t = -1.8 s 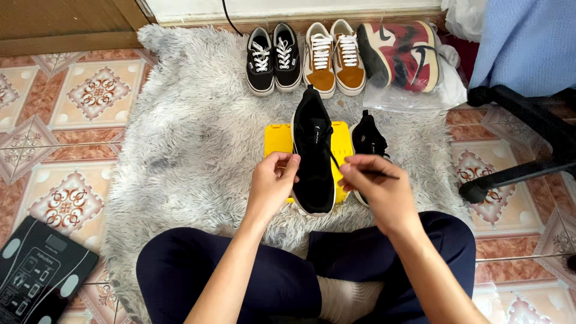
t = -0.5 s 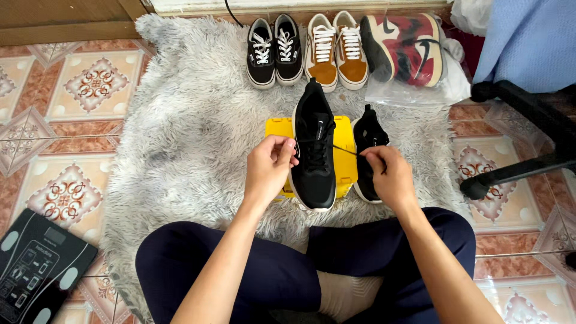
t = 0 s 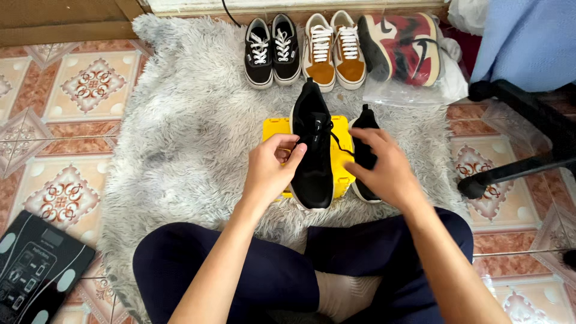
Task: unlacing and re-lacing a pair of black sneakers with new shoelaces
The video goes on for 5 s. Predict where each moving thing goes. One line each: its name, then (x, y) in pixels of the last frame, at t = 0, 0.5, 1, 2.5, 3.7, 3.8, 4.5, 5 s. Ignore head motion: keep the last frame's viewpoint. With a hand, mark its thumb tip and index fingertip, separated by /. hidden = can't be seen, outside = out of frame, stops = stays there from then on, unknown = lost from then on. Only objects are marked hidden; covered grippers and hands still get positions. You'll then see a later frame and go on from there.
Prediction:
left hand: (304, 147)/(298, 139) (303, 142)/(301, 138) (301, 168)/(302, 167) (306, 140)/(307, 130) (314, 140)/(315, 132) (313, 137)/(315, 131) (310, 141)/(310, 131) (310, 142)/(313, 132)
right hand: (346, 167)/(349, 131) (335, 142)/(334, 142) (335, 166)/(327, 163) (327, 144)/(330, 126) (324, 141)/(327, 128) (323, 141)/(327, 128) (327, 139)/(325, 135) (322, 145)/(322, 138)

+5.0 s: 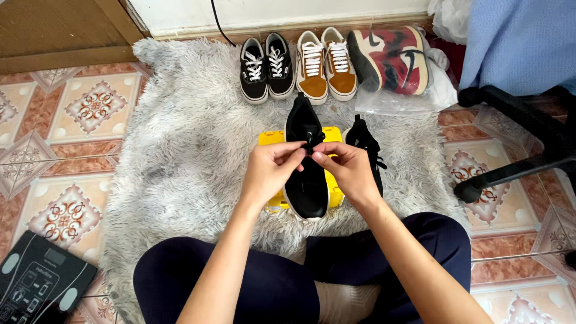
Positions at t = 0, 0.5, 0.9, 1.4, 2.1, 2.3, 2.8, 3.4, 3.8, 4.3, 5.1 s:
left hand: (302, 153)/(304, 143) (313, 158)/(313, 147) (306, 151)/(306, 147) (313, 165)/(312, 149) (310, 151)/(316, 150) (308, 152)/(314, 150) (310, 152)/(315, 152) (304, 150)/(309, 147) (308, 150)/(312, 150) (308, 155)/(312, 153) (304, 160)/(309, 155)
right hand: (314, 155)/(314, 148) (313, 156)/(315, 145) (314, 157)/(314, 148) (314, 165)/(311, 156) (319, 154)/(310, 144) (315, 159)/(307, 146) (316, 151)/(315, 143) (316, 146)/(308, 137) (309, 150)/(309, 145) (320, 156)/(310, 140) (320, 144)/(312, 141)

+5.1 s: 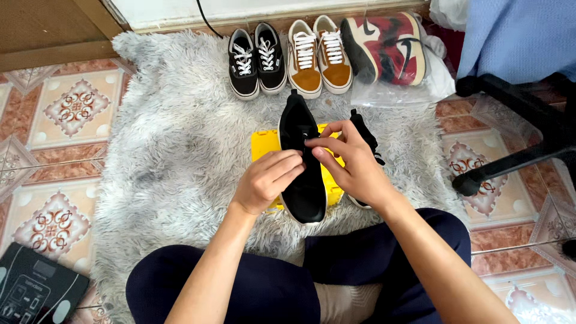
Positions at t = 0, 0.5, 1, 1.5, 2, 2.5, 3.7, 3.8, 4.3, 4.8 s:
left hand: (301, 167)/(306, 162) (301, 162)/(304, 159) (282, 156)/(284, 157) (276, 153)/(278, 149) (274, 156)/(277, 151) (307, 150)/(305, 144) (293, 151)/(295, 148) (293, 150)/(293, 149) (290, 152)/(287, 151) (294, 155)/(295, 152)
right hand: (316, 150)/(308, 146) (312, 152)/(311, 147) (328, 151)/(326, 150) (335, 147)/(334, 147) (337, 151)/(338, 150) (311, 143)/(310, 136) (320, 145)/(314, 140) (319, 145)/(312, 143) (319, 150)/(320, 149) (319, 154)/(320, 148)

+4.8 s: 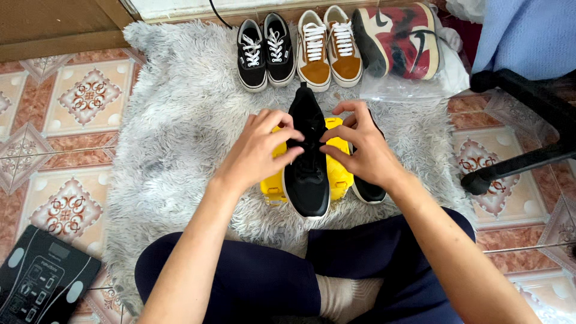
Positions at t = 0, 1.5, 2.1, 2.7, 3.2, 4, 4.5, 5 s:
left hand: (298, 147)/(299, 144) (282, 141)/(277, 134) (303, 147)/(300, 146) (275, 155)/(265, 143) (304, 133)/(314, 133) (281, 135)/(269, 125) (304, 152)/(304, 148) (318, 155)/(312, 129)
right hand: (323, 147)/(324, 141) (332, 121)/(333, 116) (328, 128)/(328, 121) (339, 175)/(333, 168) (314, 164)/(319, 154) (312, 173)/(312, 168) (325, 153)/(318, 140) (312, 167)/(320, 137)

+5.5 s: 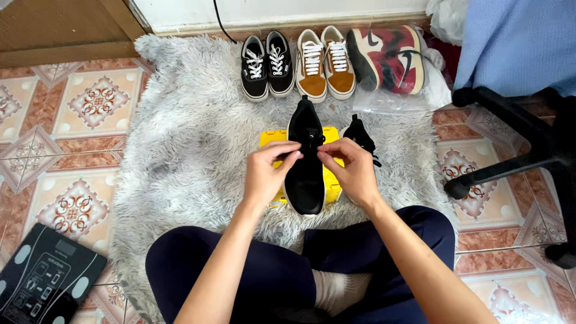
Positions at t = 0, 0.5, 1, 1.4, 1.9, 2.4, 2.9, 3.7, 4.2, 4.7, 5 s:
left hand: (299, 153)/(301, 145) (302, 160)/(298, 148) (291, 172)/(279, 142) (288, 155)/(286, 144) (308, 149)/(299, 150) (294, 151)/(292, 150) (290, 154)/(288, 153) (296, 152)/(279, 138) (258, 157)/(248, 148) (273, 154)/(273, 143) (292, 156)/(294, 148)
right hand: (320, 155)/(319, 149) (310, 159)/(316, 152) (348, 162)/(337, 148) (324, 160)/(326, 156) (317, 163)/(317, 156) (326, 156)/(323, 156) (327, 159)/(326, 160) (320, 158)/(319, 152) (351, 158)/(352, 156) (345, 157)/(343, 147) (311, 162)/(317, 155)

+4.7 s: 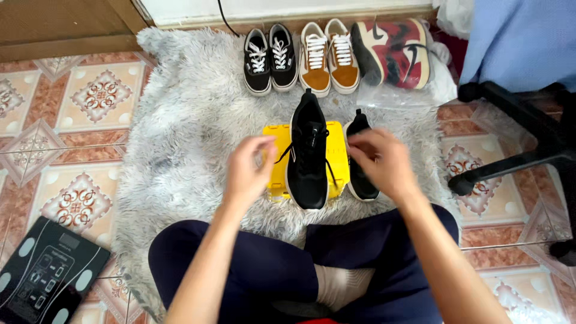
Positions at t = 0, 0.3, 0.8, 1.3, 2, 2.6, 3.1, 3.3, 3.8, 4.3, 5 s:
black shoelace: (311, 150) (309, 146) (311, 146) (316, 177) (317, 170) (316, 166) (314, 155) (316, 156) (311, 147) (313, 145) (317, 139)
left hand: (275, 149)/(276, 137) (295, 151)/(296, 143) (266, 158)/(267, 164) (309, 180)/(318, 183) (327, 171)/(315, 162) (323, 169)/(318, 169) (323, 164)/(310, 162) (319, 164)/(306, 161) (294, 150)/(293, 142) (298, 146)/(301, 141) (301, 132)/(308, 129)
right hand: (348, 152)/(346, 142) (314, 157)/(320, 150) (359, 177)/(359, 170) (319, 207)/(317, 204) (319, 196)/(320, 192) (325, 166)/(319, 162) (324, 153)/(322, 141) (338, 157)/(337, 137) (367, 161)/(380, 133) (329, 149)/(328, 144) (333, 148)/(333, 156)

